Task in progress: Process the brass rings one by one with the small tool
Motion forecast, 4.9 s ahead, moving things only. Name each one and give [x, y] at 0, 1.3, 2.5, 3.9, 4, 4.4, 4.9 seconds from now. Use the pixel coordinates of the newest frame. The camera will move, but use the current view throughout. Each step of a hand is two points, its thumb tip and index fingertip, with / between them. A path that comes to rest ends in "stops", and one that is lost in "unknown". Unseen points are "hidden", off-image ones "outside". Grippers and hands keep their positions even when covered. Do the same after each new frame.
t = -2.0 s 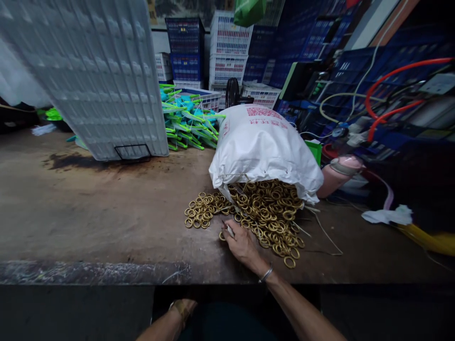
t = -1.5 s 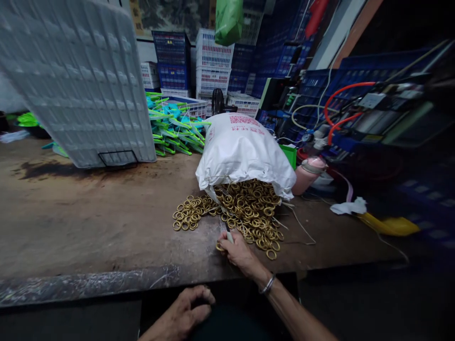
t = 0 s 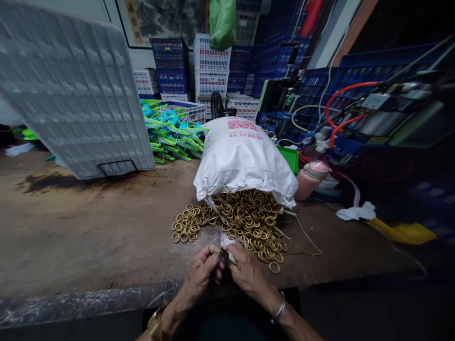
small white-handled knife: [230, 257] [253, 251] [235, 236] [239, 249] [233, 259] [230, 263] [225, 240]
brass ring: [220, 254] [216, 268] hidden hidden hidden hidden hidden
brass ring: hidden hidden [225, 240] [226, 253] [224, 256] [219, 255] [213, 268]
left hand: [221, 252]/[219, 258] [220, 266]/[222, 267] [217, 246]/[216, 247] [223, 255]/[224, 265] [223, 255]/[223, 264] [226, 260]/[220, 270] [214, 261]/[216, 269]
right hand: [231, 259]/[226, 262] [252, 254]/[254, 241] [228, 235]/[223, 235] [229, 246]/[230, 257] [232, 259]/[228, 263] [236, 271]/[226, 264] [226, 242]/[224, 235]

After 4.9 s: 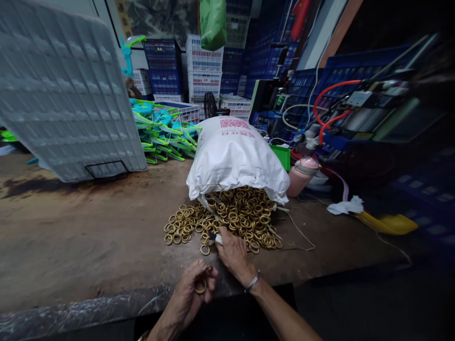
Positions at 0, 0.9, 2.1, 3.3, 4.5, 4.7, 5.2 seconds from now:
small white-handled knife: [219, 240] [217, 241] [222, 248] [226, 245] [224, 249] [221, 254] [218, 250]
brass ring: hidden hidden [210, 252] [207, 266] hidden hidden hidden
left hand: [208, 261]/[210, 269] [204, 252]/[203, 259] [213, 254]/[213, 263] [205, 262]/[208, 272] [205, 251]/[204, 253] [208, 253]/[209, 257] [209, 260]/[210, 267]
right hand: [220, 242]/[218, 235] [219, 245]/[217, 238] [213, 248]/[218, 257] [229, 247]/[224, 245] [220, 248]/[218, 249] [214, 254]/[213, 256] [209, 252]/[212, 260]

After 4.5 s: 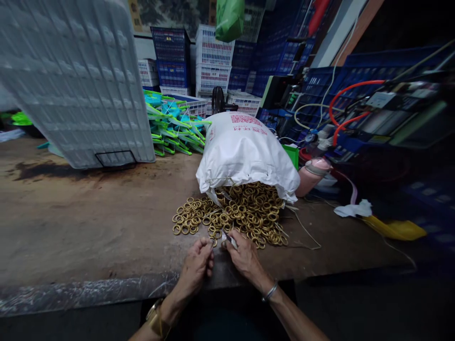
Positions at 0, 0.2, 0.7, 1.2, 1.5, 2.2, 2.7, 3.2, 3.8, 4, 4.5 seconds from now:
small white-handled knife: [232, 242] [229, 246] [227, 243] [230, 249] [222, 253] [225, 238] [224, 223] [223, 236] [222, 237] [221, 240] [224, 242]
brass ring: [223, 246] [219, 248] [216, 246] [217, 247] [213, 248] [217, 263] hidden hidden hidden hidden hidden
left hand: [215, 242]/[212, 244] [218, 244]/[217, 248] [219, 250]/[219, 257] [215, 247]/[214, 254] [215, 246]/[214, 252] [216, 260]/[214, 270] [204, 253]/[205, 249] [206, 240]/[206, 244] [211, 244]/[211, 252] [210, 243]/[211, 253] [207, 244]/[206, 251]
right hand: [227, 240]/[225, 241] [223, 245]/[221, 248] [218, 244]/[220, 252] [222, 245]/[222, 254] [227, 260]/[218, 258] [231, 245]/[225, 240] [223, 222]/[224, 217] [217, 236]/[214, 236] [212, 238]/[214, 245] [211, 239]/[214, 248] [216, 241]/[214, 249]

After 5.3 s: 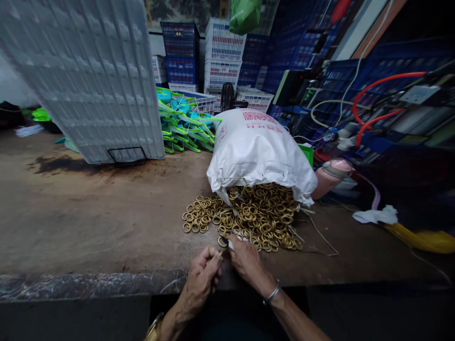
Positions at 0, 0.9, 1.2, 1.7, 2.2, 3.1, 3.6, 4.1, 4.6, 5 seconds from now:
small white-handled knife: [229, 243] [224, 240] [235, 240] [235, 240] [232, 242] [226, 251] [223, 227] [224, 230] [228, 234] [230, 236]
left hand: [221, 254]/[218, 263] [203, 243]/[204, 247] [213, 244]/[211, 247] [222, 250]/[222, 254] [220, 247]/[220, 257] [220, 250]/[215, 259] [208, 245]/[211, 253] [206, 243]/[207, 248] [214, 240]/[210, 246] [215, 242]/[210, 248]
right hand: [235, 250]/[229, 246] [226, 243]/[225, 240] [227, 240]/[227, 246] [223, 241]/[225, 247] [222, 242]/[225, 253] [233, 256]/[225, 254] [225, 230]/[225, 227] [229, 234]/[224, 231] [231, 237]/[225, 231] [232, 238]/[230, 233]

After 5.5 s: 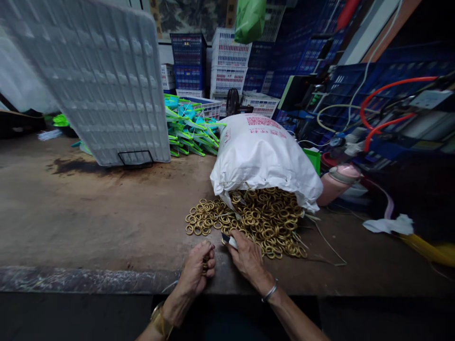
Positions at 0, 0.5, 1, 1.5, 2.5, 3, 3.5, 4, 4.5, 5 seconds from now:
small white-handled knife: [231, 241] [230, 239] [235, 240] [238, 247] [247, 245] [245, 249] [233, 256] [231, 257] [220, 247] [226, 246]
brass ring: [224, 242] [223, 241] [218, 249] [225, 248] [231, 251] [232, 250] [225, 252] [219, 250] hidden hidden
handful of brass rings: [205, 265] [207, 266] hidden hidden [217, 258] hidden hidden hidden [193, 275] [198, 270]
left hand: [214, 241]/[211, 248] [216, 243]/[212, 246] [219, 240]/[215, 239] [226, 244]/[223, 251] [233, 250]/[228, 253] [229, 249]/[226, 258] [229, 249]/[225, 258] [227, 255]/[224, 267] [199, 251]/[201, 259] [205, 248]/[203, 255]
right hand: [230, 244]/[228, 238] [231, 242]/[231, 239] [235, 240]/[232, 241] [226, 247]/[231, 253] [233, 244]/[234, 251] [236, 246]/[232, 251] [240, 264]/[228, 256] [239, 264]/[229, 257] [219, 251]/[218, 245] [224, 249]/[221, 247]

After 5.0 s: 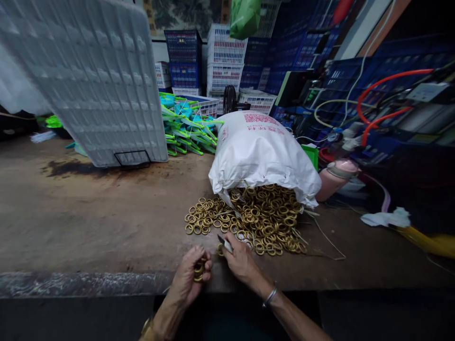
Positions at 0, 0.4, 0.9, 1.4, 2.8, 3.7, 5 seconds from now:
small white-handled knife: [226, 244] [236, 241] [236, 243] [238, 243] [234, 229] [237, 240] [232, 255]
handful of brass rings: [198, 270] [212, 263] hidden hidden [210, 271] [212, 254] hidden
left hand: [205, 247]/[203, 255] [227, 258]/[230, 254] [224, 249]/[223, 261] [222, 249]/[223, 258] [217, 253]/[219, 250] [227, 245]/[227, 253] [225, 247]/[223, 254]
right hand: [225, 247]/[221, 245] [223, 242]/[222, 245] [222, 245]/[223, 250] [227, 242]/[225, 247] [238, 232]/[235, 223] [227, 238]/[229, 246] [238, 262]/[230, 261]

